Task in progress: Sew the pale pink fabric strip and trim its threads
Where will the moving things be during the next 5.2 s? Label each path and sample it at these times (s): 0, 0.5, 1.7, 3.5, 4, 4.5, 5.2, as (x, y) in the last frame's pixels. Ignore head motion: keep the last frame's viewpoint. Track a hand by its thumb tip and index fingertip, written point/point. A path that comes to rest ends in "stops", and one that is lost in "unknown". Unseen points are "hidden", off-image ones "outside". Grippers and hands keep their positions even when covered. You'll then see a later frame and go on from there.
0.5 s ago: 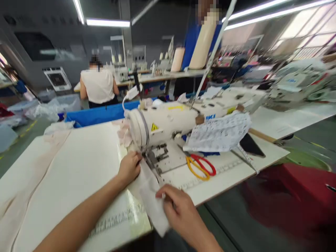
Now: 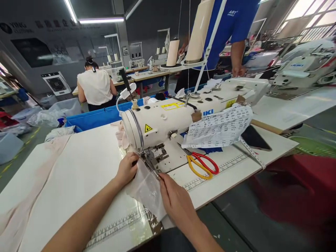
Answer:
pale pink sheer fabric piece: (147, 189) (143, 185) (144, 183) (142, 183) (147, 185) stops
wooden-handled awl: (159, 178) (156, 175) (155, 171) hidden hidden hidden hidden

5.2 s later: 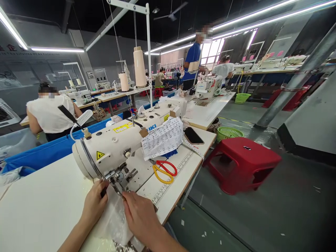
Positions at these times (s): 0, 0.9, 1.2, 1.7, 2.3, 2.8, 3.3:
pale pink sheer fabric piece: (116, 217) (113, 215) (114, 218) (127, 234) (129, 233) (128, 228) (128, 231)
wooden-handled awl: hidden hidden (123, 195) (143, 229) (143, 223) (137, 214) (133, 212)
left hand: (104, 191)/(110, 186) (105, 187)/(108, 188) (105, 190)/(112, 188) (108, 200)/(116, 193) (110, 205)/(118, 190) (113, 204)/(115, 188) (117, 207)/(117, 189)
right hand: (125, 202)/(121, 195) (125, 198)/(121, 193) (125, 198)/(121, 192) (149, 231)/(140, 228) (148, 225)/(140, 220) (144, 214)/(137, 210) (139, 213)/(132, 209)

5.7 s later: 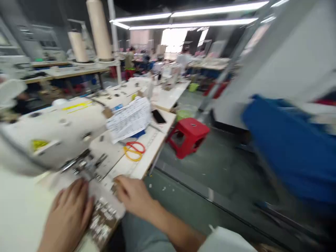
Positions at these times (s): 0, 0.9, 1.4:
pale pink sheer fabric piece: (100, 200) (61, 180) (56, 175)
wooden-handled awl: (116, 188) (119, 182) (95, 201)
left hand: (89, 199)/(92, 187) (88, 194)/(87, 178) (82, 189)/(82, 177)
right hand: (119, 189)/(116, 189) (115, 185)/(113, 173) (90, 199)/(83, 199)

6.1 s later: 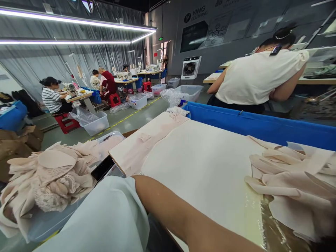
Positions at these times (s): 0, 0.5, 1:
pale pink sheer fabric piece: (299, 213) (288, 202) (277, 198)

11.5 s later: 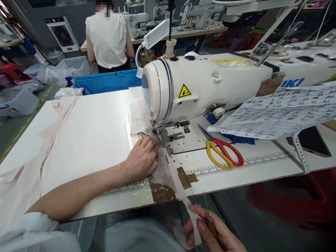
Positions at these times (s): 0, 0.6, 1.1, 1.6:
pale pink sheer fabric piece: (167, 172) (168, 169) (161, 184) (163, 169)
wooden-handled awl: hidden hidden (176, 203) (170, 156)
left hand: (156, 157)/(160, 145) (155, 149)/(157, 142) (154, 137)/(153, 138) (155, 138)/(155, 138)

